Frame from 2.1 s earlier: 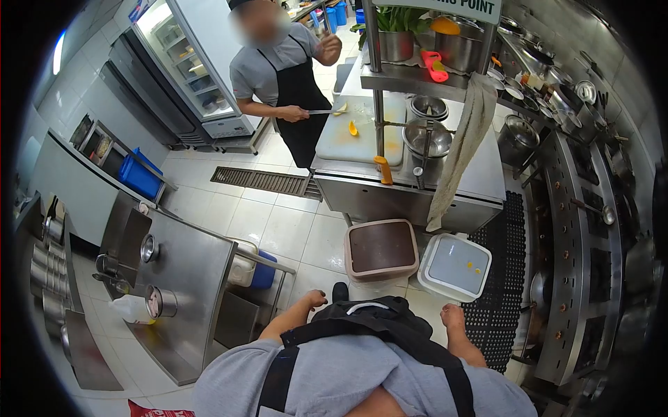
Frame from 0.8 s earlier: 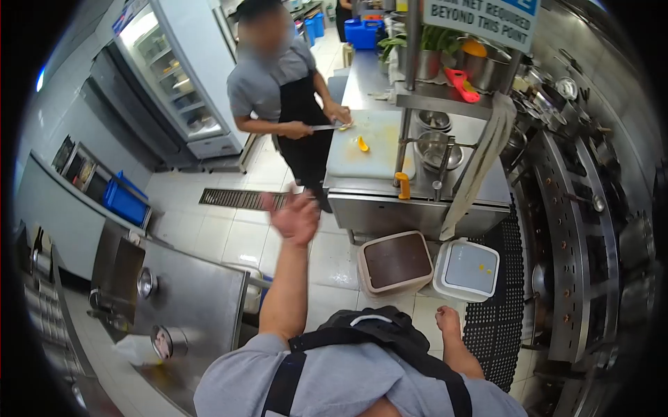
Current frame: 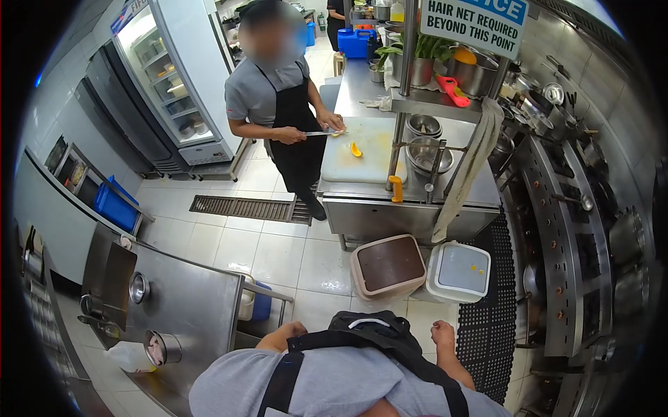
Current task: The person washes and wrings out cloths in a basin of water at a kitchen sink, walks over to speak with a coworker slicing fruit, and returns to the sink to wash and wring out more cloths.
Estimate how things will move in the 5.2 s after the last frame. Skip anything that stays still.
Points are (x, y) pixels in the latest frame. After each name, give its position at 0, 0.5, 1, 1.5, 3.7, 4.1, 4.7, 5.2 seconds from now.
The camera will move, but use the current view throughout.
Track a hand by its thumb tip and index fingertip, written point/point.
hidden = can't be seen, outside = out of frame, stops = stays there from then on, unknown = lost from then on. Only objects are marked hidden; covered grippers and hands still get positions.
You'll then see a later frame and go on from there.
left hand: (304, 332)/(308, 328) (320, 266)/(321, 263) (297, 319)/(295, 321) (325, 314)/(324, 314) (551, 390)/(550, 391) outside unknown
right hand: (435, 327)/(435, 324) (436, 326)/(437, 323) (434, 341)/(434, 339) (429, 320)/(429, 316) outside outside unknown

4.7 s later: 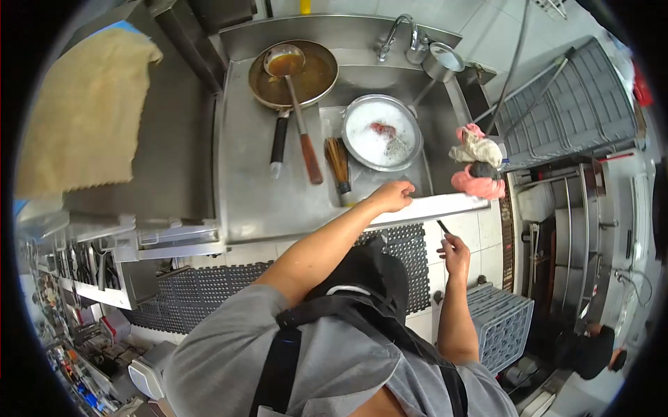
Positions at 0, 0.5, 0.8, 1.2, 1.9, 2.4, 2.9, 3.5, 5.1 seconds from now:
dark red cloth: (383, 129) (379, 124) (395, 122) (386, 102) (384, 125) (380, 124) (397, 146) (400, 139) (373, 366)
left hand: (410, 199)/(412, 187) (383, 130)/(384, 134) (391, 129)/(391, 131) (365, 106)/(367, 106) (375, 102)/(374, 105) (382, 143)/(370, 123) (392, 152)/(385, 145) (397, 141)/(393, 138) (378, 365)/(378, 369)
right hand: (444, 238)/(445, 234) (416, 139)/(414, 136) (401, 129)/(401, 118) (398, 110)/(391, 98) (378, 113)/(366, 112) (372, 127)/(368, 126) (390, 151)/(387, 147) (388, 142)/(388, 141) (382, 154)/(378, 151)

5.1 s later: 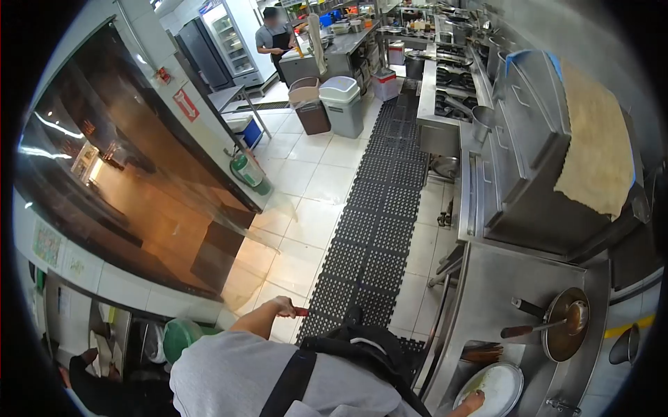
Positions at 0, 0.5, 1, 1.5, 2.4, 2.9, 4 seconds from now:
round steel basin: (492, 391) (492, 391) (490, 397) outside (499, 413) (482, 403) (478, 397)
dark red cloth: (299, 312) (293, 291) (349, 311) (330, 302) (342, 295) (368, 305) (495, 408)
left hand: (293, 315)/(288, 312) (293, 296)/(290, 293) (346, 318)/(344, 309) (327, 307)/(327, 300) (340, 300)/(341, 293) (367, 311)/(368, 302) outside
right hand: (473, 391)/(476, 389) outside outside outside outside outside outside

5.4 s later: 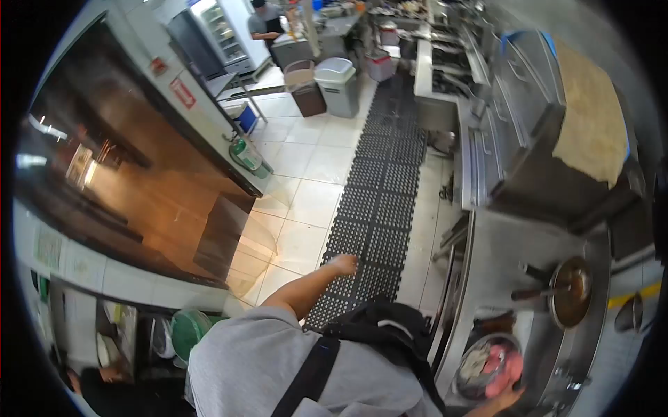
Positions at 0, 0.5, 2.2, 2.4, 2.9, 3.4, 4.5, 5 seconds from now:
left hand: (355, 267)/(354, 261) (333, 264)/(328, 265) (336, 312)/(333, 301) (344, 306)/(340, 295) (355, 304)/(351, 294) (355, 308)/(352, 298) (350, 295)/(350, 289) (266, 270)/(265, 274)
right hand: (516, 375)/(525, 382) outside (558, 378)/(559, 380) (560, 377)/(563, 377) (553, 384)/(555, 385) (554, 384)/(556, 385) (513, 376)/(523, 378) (395, 231)/(395, 224)

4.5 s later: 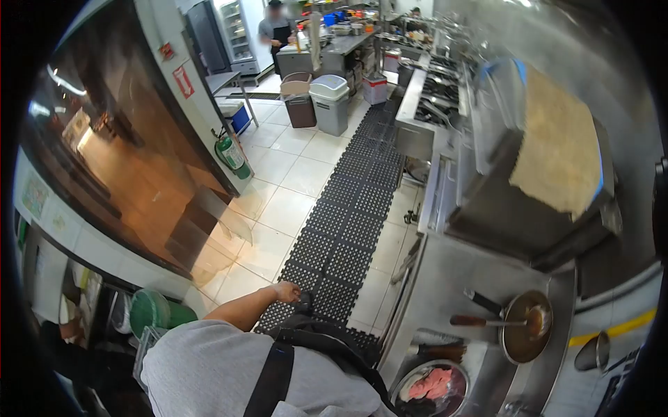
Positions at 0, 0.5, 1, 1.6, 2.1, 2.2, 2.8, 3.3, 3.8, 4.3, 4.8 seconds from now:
left hand: (294, 296)/(296, 291) (224, 262)/(223, 265) (230, 286)/(231, 289) (235, 173)/(233, 174) (240, 196)/(239, 200) (239, 179)/(238, 183) (268, 95)/(268, 97) (250, 121)/(249, 124) (268, 83)/(268, 85) (266, 93)/(265, 95) (265, 96)/(266, 98)
right hand: (453, 405)/(464, 409) (340, 239)/(342, 233) (352, 238)/(354, 239) (302, 98)/(304, 98) (352, 129)/(354, 131) (351, 122)/(352, 125) (334, 109)/(336, 111) (330, 75)/(331, 76) (321, 88)/(323, 90) (312, 89)/(314, 91) (315, 81)/(317, 83)

